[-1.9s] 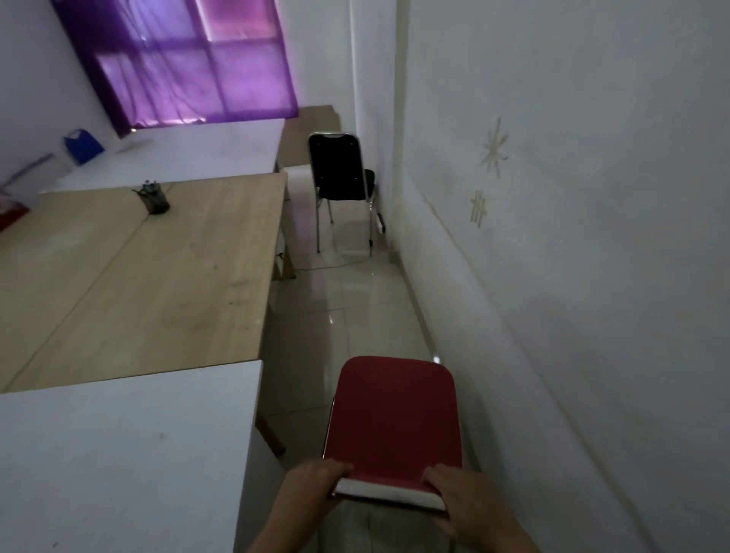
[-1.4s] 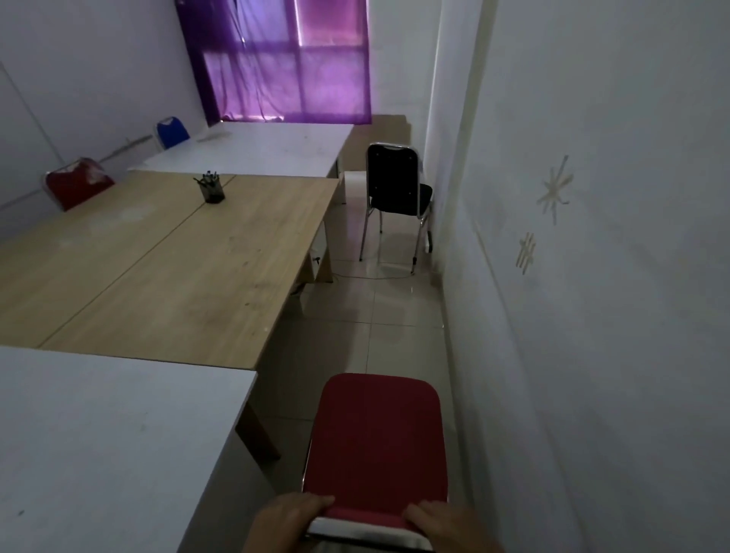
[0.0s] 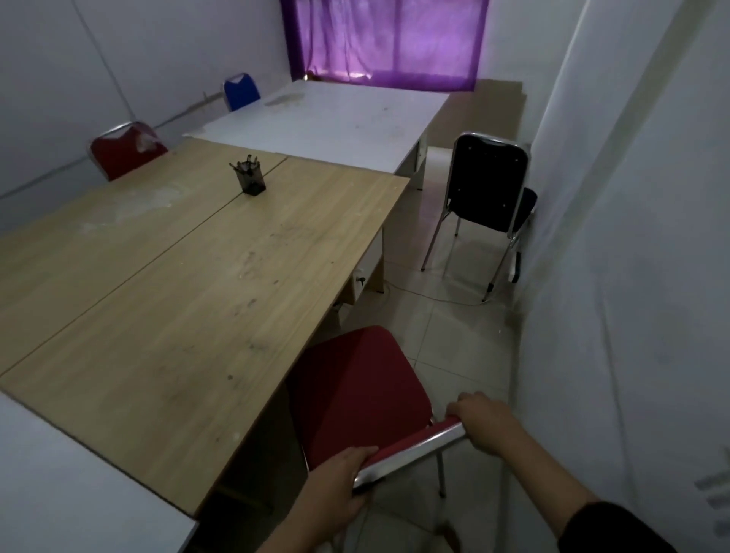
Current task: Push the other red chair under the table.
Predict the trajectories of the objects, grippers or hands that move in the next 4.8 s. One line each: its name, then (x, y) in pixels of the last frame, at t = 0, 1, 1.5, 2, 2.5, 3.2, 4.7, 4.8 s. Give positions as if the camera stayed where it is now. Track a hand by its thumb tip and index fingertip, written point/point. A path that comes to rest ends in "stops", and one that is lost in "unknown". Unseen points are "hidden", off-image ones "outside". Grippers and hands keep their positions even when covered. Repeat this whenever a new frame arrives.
red chair with chrome frame: (367, 408) (369, 311) (371, 289) (382, 284) (402, 281) (406, 272) (348, 282) (348, 282)
left hand: (379, 485)/(379, 442) (396, 338)/(385, 318) (407, 335)/(390, 309) (390, 301)/(379, 307) (408, 301)/(401, 309) (420, 278)/(417, 296) (332, 282)/(333, 291) (333, 282)/(334, 290)
right hand: (474, 418)/(450, 413) (431, 288)/(412, 290) (430, 277)/(413, 276) (431, 285)/(418, 278) (448, 283)/(432, 276) (428, 277)/(431, 279) (349, 274)/(354, 272) (347, 274)/(353, 271)

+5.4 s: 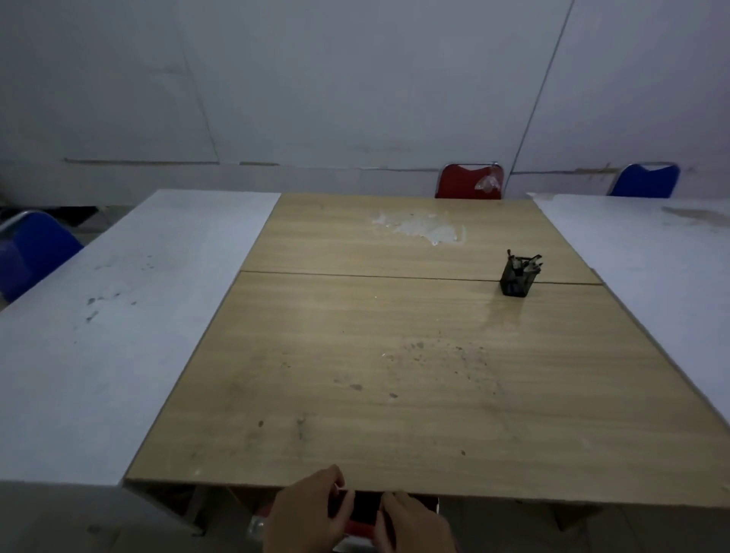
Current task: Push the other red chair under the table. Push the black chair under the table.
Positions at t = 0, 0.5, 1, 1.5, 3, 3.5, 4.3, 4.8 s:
red chair with chrome frame: (365, 520) (395, 512) (443, 538) hidden hidden hidden hidden hidden
left hand: (359, 501)/(345, 498) (393, 488)/(369, 504) (426, 492)/(419, 501) outside outside outside outside outside
right hand: (375, 529)/(377, 525) (416, 504)/(427, 505) (460, 498)/(466, 506) outside outside outside outside outside

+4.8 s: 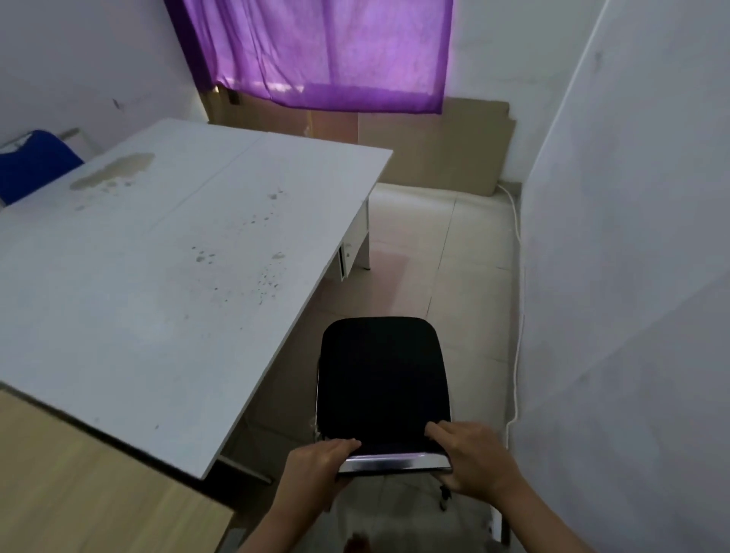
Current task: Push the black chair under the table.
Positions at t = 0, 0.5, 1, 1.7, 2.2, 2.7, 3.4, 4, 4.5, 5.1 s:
black chair with chrome frame: (383, 393) (373, 358) (370, 325) (358, 329) (345, 310) (351, 290) (387, 277) (403, 262) (387, 257) (360, 244)
left hand: (354, 484)/(362, 461) (334, 414)/(344, 392) (359, 370)/(361, 347) (398, 358)/(386, 331) (377, 347)/(370, 324) (378, 305)/(366, 287) (445, 266)/(419, 268) (449, 262)/(428, 278) (419, 237)/(411, 248) (364, 225)/(363, 235)
right hand: (427, 476)/(428, 440) (403, 426)/(404, 398) (422, 361)/(422, 343) (434, 321)/(432, 302) (407, 308)/(393, 289) (402, 269)/(391, 256) (447, 245)/(430, 239) (454, 236)/(436, 250) (430, 228)/(429, 228) (374, 203)/(377, 205)

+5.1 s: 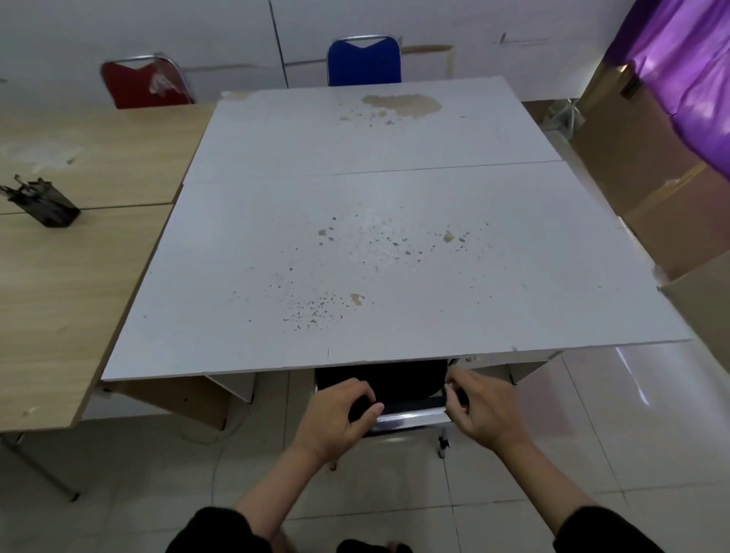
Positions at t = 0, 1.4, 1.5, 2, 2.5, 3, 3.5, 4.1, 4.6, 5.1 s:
black chair with chrome frame: (397, 397) (284, 382) (284, 382) (290, 382) (281, 382) (281, 379) (280, 383) (299, 388) (307, 393) (323, 410)
left hand: (379, 401)/(373, 406) (239, 365)/(244, 345) (244, 364)/(245, 348) (243, 368)/(251, 355) (240, 371)/(247, 366) (243, 376)/(251, 374) (243, 378)/(246, 384) (311, 389)/(299, 376) (298, 405)/(286, 356) (339, 453)/(309, 393)
right hand: (451, 392)/(455, 396) (314, 373)/(330, 379) (317, 373)/(333, 379) (327, 371)/(339, 379) (316, 372)/(324, 373) (327, 365)/(330, 373) (320, 367)/(328, 378) (314, 401)/(312, 378) (345, 393)/(338, 373) (385, 424)/(363, 373)

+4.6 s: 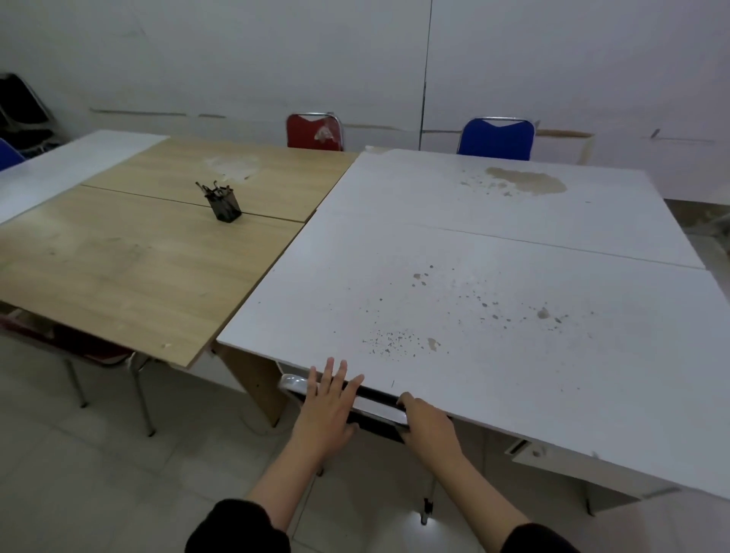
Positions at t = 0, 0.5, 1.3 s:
black chair with chrome frame: (367, 410) (377, 430) (423, 459)
left hand: (357, 418)/(360, 370) (380, 478)/(371, 408) (433, 465)/(406, 404)
right hand: (400, 425)/(399, 403) (430, 470)/(423, 411) (518, 443)/(482, 392)

